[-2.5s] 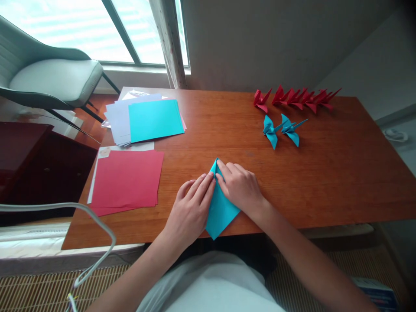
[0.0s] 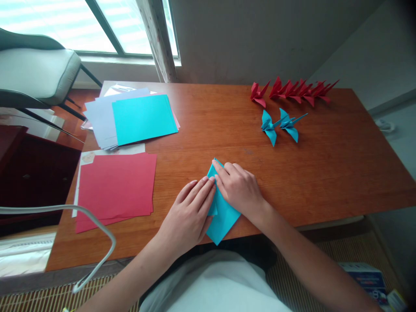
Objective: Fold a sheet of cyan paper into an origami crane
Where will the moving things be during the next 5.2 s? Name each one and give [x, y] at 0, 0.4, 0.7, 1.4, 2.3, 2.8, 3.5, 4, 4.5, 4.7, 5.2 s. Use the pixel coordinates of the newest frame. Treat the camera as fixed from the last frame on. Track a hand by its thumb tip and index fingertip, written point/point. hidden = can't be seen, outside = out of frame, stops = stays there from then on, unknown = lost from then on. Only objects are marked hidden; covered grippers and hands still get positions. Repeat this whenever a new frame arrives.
creased cyan origami paper: [220, 202] [220, 202] [220, 202] [224, 201] [224, 200] [224, 200] [224, 200] [222, 202] [226, 228] [225, 230] [218, 221]
left hand: [215, 213]/[219, 187] [215, 213]/[219, 187] [215, 213]/[218, 188] [220, 219]/[217, 188] [219, 219]/[217, 189] [218, 216]/[216, 189] [219, 215]/[216, 188] [204, 210]/[210, 188] [205, 222]/[215, 213] [204, 221]/[212, 213] [199, 197]/[194, 177]
right hand: [217, 176]/[213, 161] [217, 176]/[213, 161] [217, 176]/[213, 161] [207, 176]/[210, 161] [213, 157]/[219, 146] [207, 168]/[212, 153] [218, 150]/[215, 148] [212, 156]/[214, 154] [219, 177]/[213, 169] [216, 186]/[215, 179] [236, 181]/[229, 185]

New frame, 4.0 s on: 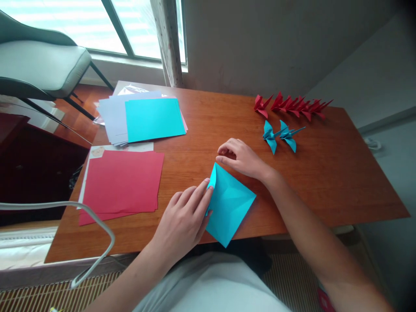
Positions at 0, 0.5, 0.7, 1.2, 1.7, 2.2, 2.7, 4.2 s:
creased cyan origami paper: [226, 203] [229, 228] [227, 230] [221, 220] [225, 215] [222, 209] [221, 209] [215, 212]
left hand: [208, 210]/[214, 189] [209, 220]/[218, 213] [208, 219]/[216, 212] [204, 196]/[200, 177] [205, 185]/[201, 166] [206, 193]/[209, 178] [210, 205]/[211, 191] [207, 202]/[205, 182]
right hand: [217, 159]/[220, 157] [223, 179]/[218, 171] [221, 187]/[219, 180] [240, 183]/[233, 187] [237, 183]/[234, 178] [235, 181]/[234, 180] [235, 183]/[235, 182] [235, 201]/[223, 188]

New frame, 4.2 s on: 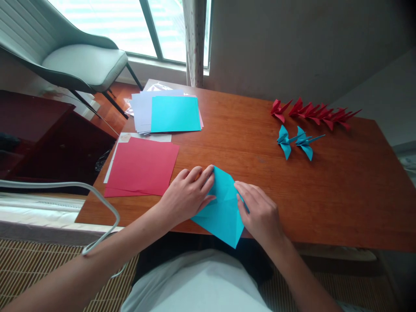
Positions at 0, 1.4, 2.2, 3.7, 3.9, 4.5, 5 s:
left hand: [213, 195]/[214, 177] [214, 195]/[214, 177] [225, 217]/[224, 193] stops
right hand: [240, 198]/[231, 183] [234, 213]/[224, 207] [233, 213]/[224, 207] [216, 162]/[219, 166] [221, 165]/[222, 168] [228, 185]/[229, 180] [220, 172]/[226, 173]

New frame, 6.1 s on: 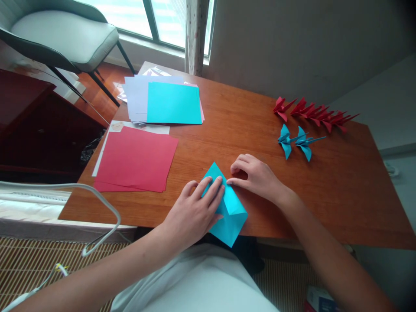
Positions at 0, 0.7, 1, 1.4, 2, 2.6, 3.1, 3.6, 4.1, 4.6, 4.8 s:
left hand: [223, 213]/[225, 189] [223, 213]/[224, 189] [223, 212]/[224, 189] [222, 212]/[225, 189] [215, 203]/[220, 180] [209, 188]/[204, 168] [203, 182]/[198, 173] [212, 186]/[204, 172] [214, 189]/[206, 170] [211, 195]/[217, 176] [205, 195]/[210, 173]
right hand: [227, 180]/[234, 176] [214, 159]/[221, 159] [213, 158]/[221, 159] [225, 176]/[230, 171] [227, 182]/[227, 168] [240, 181]/[233, 171] [223, 192]/[222, 177] [223, 191]/[223, 176] [222, 189]/[222, 174] [220, 189]/[220, 174] [216, 190]/[220, 174]

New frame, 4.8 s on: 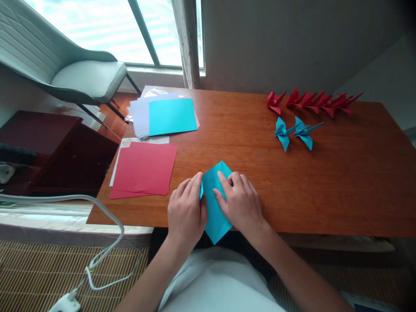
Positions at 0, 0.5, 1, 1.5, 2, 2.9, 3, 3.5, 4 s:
creased cyan origami paper: [216, 200] [222, 201] [224, 202] stops
left hand: [204, 194]/[206, 173] [208, 205]/[218, 182] [212, 207]/[223, 185] [212, 208]/[223, 186] [213, 209]/[222, 187] [215, 210]/[224, 188] stops
right hand: [216, 189]/[218, 174] [223, 186]/[221, 172] [226, 183]/[219, 167] [224, 177]/[222, 162] [226, 175]/[222, 160] [227, 182]/[217, 167] stops

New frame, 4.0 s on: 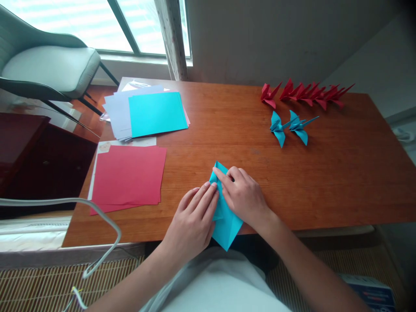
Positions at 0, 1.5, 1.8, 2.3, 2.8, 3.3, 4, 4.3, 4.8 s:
creased cyan origami paper: [224, 207] [217, 203] [217, 205] [222, 205] stops
left hand: [215, 217]/[224, 192] [203, 199]/[210, 180] [210, 207]/[219, 187] [210, 208]/[219, 186] [212, 209]/[221, 188] [215, 211]/[221, 190] stops
right hand: [224, 185]/[213, 169] [220, 206]/[208, 193] [218, 199]/[213, 187] [223, 181]/[219, 165] [223, 174]/[219, 160] [224, 173]/[219, 159] [224, 174]/[220, 159] [224, 174]/[220, 160] [217, 173]/[222, 156]

